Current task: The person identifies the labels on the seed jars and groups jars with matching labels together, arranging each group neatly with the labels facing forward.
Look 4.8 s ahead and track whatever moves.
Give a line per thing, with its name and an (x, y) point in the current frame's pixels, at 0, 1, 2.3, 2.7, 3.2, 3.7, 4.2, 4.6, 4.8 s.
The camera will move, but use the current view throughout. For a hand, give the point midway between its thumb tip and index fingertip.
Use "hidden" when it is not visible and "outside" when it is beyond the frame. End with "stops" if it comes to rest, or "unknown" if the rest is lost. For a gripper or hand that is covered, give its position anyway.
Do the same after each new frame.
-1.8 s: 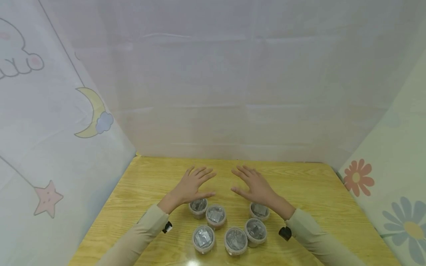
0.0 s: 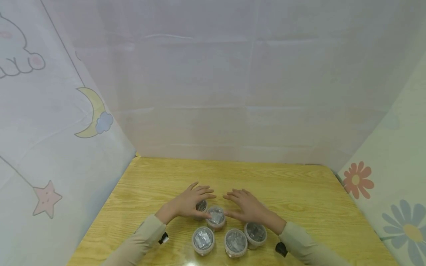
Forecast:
clear seed jar with red label: (216, 217) (216, 217) (216, 216) (218, 211) (218, 205) (220, 200) (221, 196) (222, 192) (223, 191)
left hand: (217, 207) (217, 213) (218, 215) (220, 209) (221, 203) (222, 199) (224, 195) (225, 190) (226, 189)
right hand: (228, 206) (226, 216) (226, 217) (228, 211) (228, 204) (229, 200) (230, 196) (232, 192) (232, 191)

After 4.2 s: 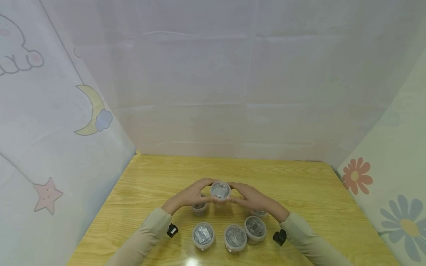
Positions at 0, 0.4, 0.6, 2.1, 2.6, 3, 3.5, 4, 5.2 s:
clear seed jar with red label: (220, 192) (221, 189) (222, 187) (226, 175) (227, 173) (228, 173) (228, 174) (229, 176) (229, 179)
left hand: (223, 191) (224, 187) (225, 185) (227, 172) (228, 170) (229, 169) (228, 167) (229, 168) (231, 173)
right hand: (230, 193) (231, 189) (231, 187) (237, 174) (237, 171) stops

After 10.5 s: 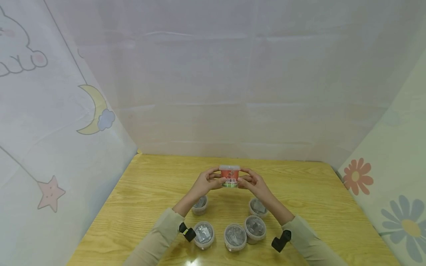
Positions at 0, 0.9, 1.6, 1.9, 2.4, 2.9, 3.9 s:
clear seed jar with red label: (230, 177) (231, 176) (235, 172) (237, 170) (239, 170) (241, 169) (244, 168)
left hand: (228, 173) (229, 173) (235, 169) (236, 168) (239, 168) (241, 167) (246, 164)
right hand: (244, 174) (245, 174) (249, 169) (250, 168) (252, 166) (255, 165) (257, 164)

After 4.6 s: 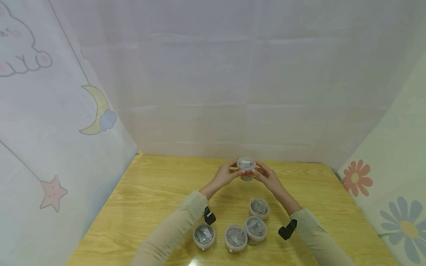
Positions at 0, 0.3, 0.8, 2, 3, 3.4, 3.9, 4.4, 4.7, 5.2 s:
left hand: (248, 166) (247, 166) (247, 167) (250, 169) (250, 172) (250, 173) stops
right hand: (259, 166) (259, 167) (259, 167) (260, 170) (259, 173) stops

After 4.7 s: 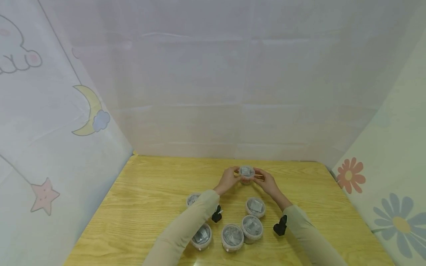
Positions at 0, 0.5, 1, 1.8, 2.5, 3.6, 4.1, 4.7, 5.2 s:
left hand: (248, 173) (249, 173) (248, 172) (246, 176) (246, 179) (253, 185) (253, 188) (254, 193) (254, 199)
right hand: (258, 174) (258, 174) (259, 174) (263, 175) (265, 179) (265, 183) (264, 186) (263, 191) (264, 196)

